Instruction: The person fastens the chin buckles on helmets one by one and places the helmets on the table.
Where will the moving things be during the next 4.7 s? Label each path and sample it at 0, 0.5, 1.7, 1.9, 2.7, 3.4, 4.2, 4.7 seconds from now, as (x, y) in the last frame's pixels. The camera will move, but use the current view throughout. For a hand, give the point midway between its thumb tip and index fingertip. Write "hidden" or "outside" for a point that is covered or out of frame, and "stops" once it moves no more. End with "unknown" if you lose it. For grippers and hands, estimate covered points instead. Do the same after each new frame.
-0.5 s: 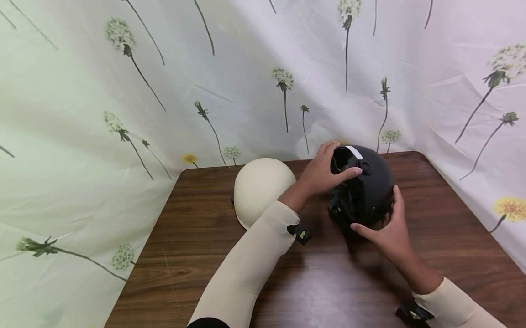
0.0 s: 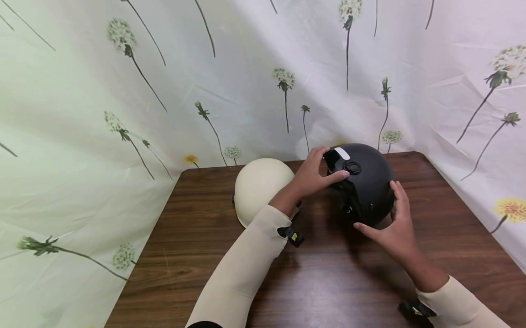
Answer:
black helmet: (362, 184) (358, 182) (355, 185) (353, 185) (340, 207) (341, 204) (343, 196) (340, 195)
left hand: (326, 160) (318, 164) (318, 170) (317, 171) (320, 172) (324, 179) (322, 173) (307, 173)
right hand: (362, 203) (361, 204) (358, 206) (356, 206) (352, 205) stops

